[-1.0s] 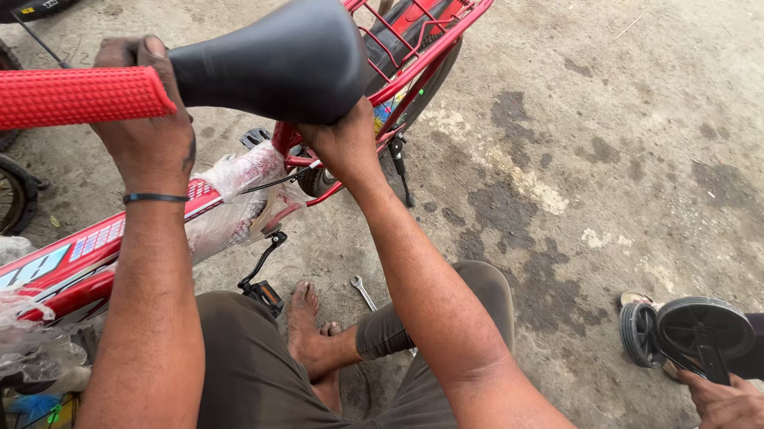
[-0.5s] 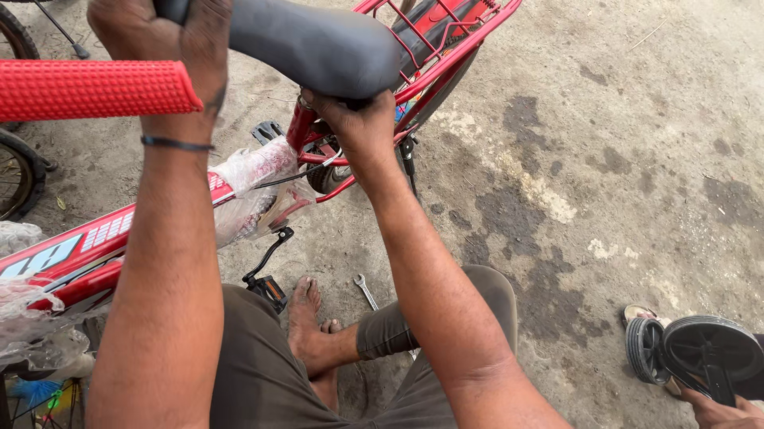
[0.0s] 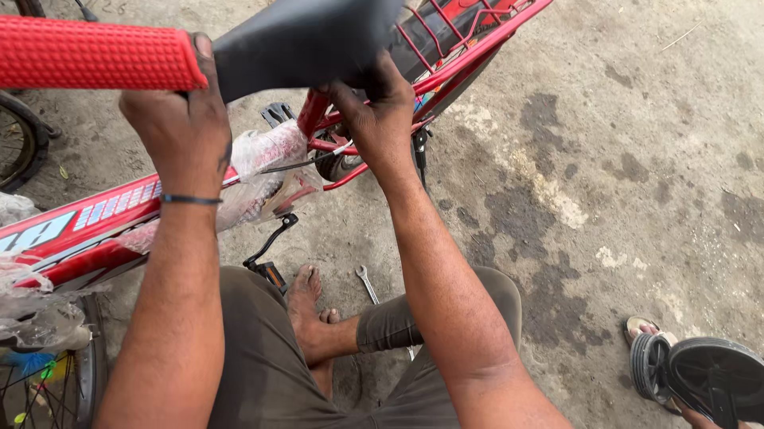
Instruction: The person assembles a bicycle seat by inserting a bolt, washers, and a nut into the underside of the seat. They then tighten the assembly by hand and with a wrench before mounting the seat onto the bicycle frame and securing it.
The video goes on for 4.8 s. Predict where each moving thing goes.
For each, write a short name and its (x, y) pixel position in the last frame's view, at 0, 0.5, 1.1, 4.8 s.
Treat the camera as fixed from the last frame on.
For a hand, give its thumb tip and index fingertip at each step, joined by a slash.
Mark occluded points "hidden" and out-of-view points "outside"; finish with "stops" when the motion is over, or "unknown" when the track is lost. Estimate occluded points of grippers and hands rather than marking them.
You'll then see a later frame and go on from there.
black bicycle seat: (304, 42) (318, 14) (322, 31) (476, 132)
left hand: (221, 47)/(215, 57) (313, 91)/(253, 13) (333, 100)/(283, 56) (446, 166)/(433, 142)
right hand: (328, 86)/(344, 56) (337, 52)/(359, 20) (355, 44)/(382, 32) (552, 132)/(562, 140)

